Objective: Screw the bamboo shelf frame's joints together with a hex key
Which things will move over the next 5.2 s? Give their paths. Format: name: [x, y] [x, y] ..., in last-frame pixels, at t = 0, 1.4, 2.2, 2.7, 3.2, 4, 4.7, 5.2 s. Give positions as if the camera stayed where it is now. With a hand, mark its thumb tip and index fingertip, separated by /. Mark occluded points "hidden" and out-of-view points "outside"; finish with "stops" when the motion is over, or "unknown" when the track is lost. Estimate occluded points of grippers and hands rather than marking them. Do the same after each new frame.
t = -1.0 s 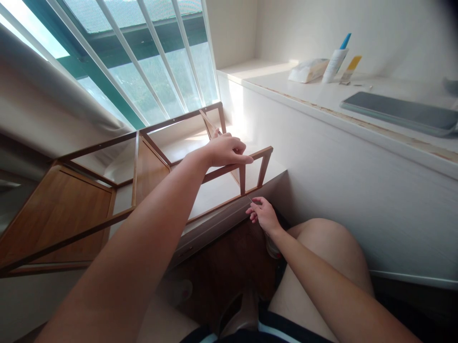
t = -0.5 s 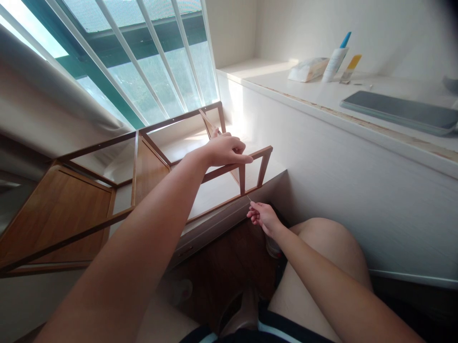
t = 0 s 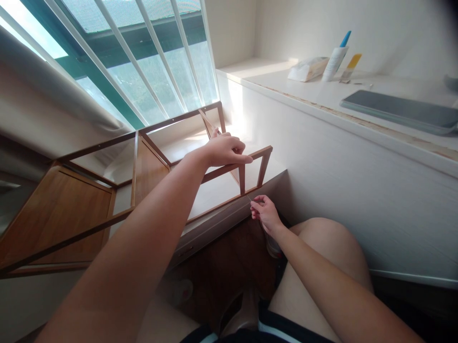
right hand: [250, 202]/[254, 201] [253, 201]/[254, 208] [249, 206]/[252, 206] [252, 205]/[256, 204] [251, 202]/[251, 210] [247, 207]/[251, 213] [253, 201]/[249, 209] [252, 201]/[256, 205]

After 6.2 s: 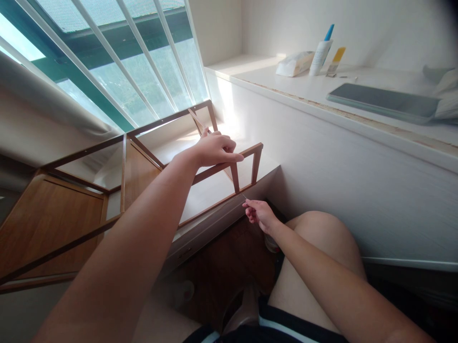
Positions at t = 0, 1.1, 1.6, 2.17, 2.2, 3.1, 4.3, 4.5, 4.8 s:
right hand: [246, 200]/[244, 207] [247, 199]/[246, 205] [248, 198]/[248, 208] [249, 198]/[247, 206] [249, 198]/[247, 206] [249, 198]/[248, 206] [248, 198]/[248, 206] [247, 199]/[247, 208] [252, 204]/[254, 212]

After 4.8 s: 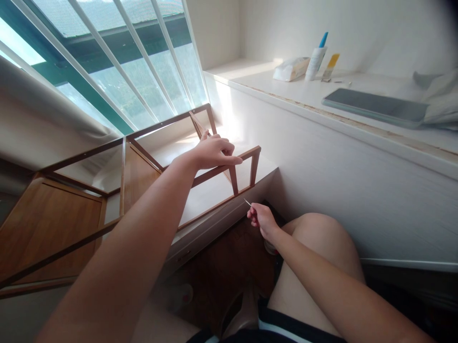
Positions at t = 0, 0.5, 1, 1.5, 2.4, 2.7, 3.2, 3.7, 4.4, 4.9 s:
small metal hex key: [248, 203] [252, 205] hidden hidden hidden hidden hidden [245, 172] hidden hidden
small metal screw: hidden hidden hidden hidden hidden [286, 51] [237, 158] [237, 166] stops
left hand: [239, 160]/[224, 161] [242, 160]/[223, 160] [241, 159]/[224, 159] [236, 144]/[225, 160] [230, 145]/[224, 162] [234, 144]/[227, 159] [238, 146]/[232, 160] [238, 148]/[234, 160] [239, 148]/[234, 160] [242, 149]/[233, 163]
right hand: [250, 206]/[253, 213] [251, 206]/[259, 214] [336, 66]/[333, 70] [323, 76]/[322, 74] [318, 61]/[319, 60] [291, 52]/[282, 55] [239, 163]/[239, 165] [240, 171]/[236, 172] [239, 166]/[241, 168] [237, 163]/[239, 170]

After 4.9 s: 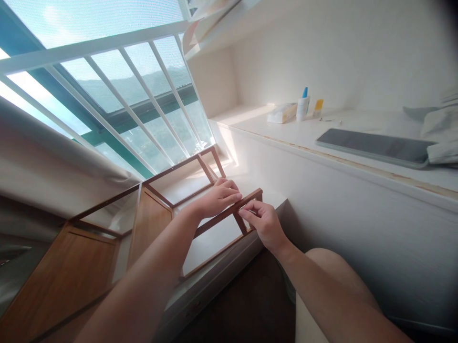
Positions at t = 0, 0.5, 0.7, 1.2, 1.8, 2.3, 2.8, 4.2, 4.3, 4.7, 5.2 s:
small metal hex key: hidden hidden hidden hidden [254, 206] [250, 226] [249, 219] [248, 216] stops
right hand: [241, 210]/[244, 217] [240, 211]/[241, 216] [241, 210]/[242, 218] [242, 213]/[244, 218] [258, 215]/[259, 217] [262, 225]/[257, 226] [255, 234]/[255, 236] [255, 223]/[259, 222] [255, 223]/[258, 223] [253, 222]/[253, 232] [250, 227]/[248, 225]

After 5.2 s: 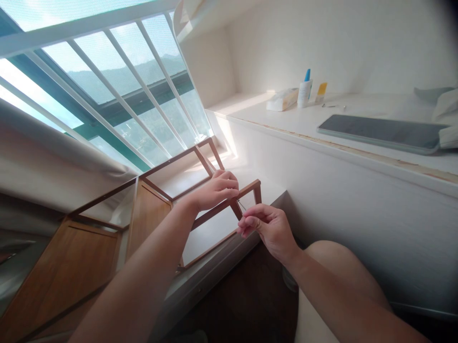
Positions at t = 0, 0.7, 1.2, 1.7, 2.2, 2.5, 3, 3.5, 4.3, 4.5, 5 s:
right hand: [246, 219]/[245, 217] [244, 222]/[248, 212] [254, 207]/[257, 226] [248, 213]/[246, 206] [252, 217]/[245, 214] [250, 220]/[244, 216] [248, 219]/[248, 217] [251, 215]/[249, 210] [248, 217]/[256, 214] [248, 216]/[255, 214] [248, 216]/[253, 222]

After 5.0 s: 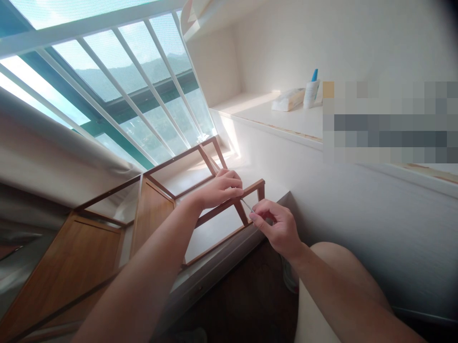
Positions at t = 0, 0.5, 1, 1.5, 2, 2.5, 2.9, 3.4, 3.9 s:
right hand: [252, 215]/[257, 221] [250, 218]/[255, 224] [257, 215]/[250, 210] [256, 218]/[248, 214] stops

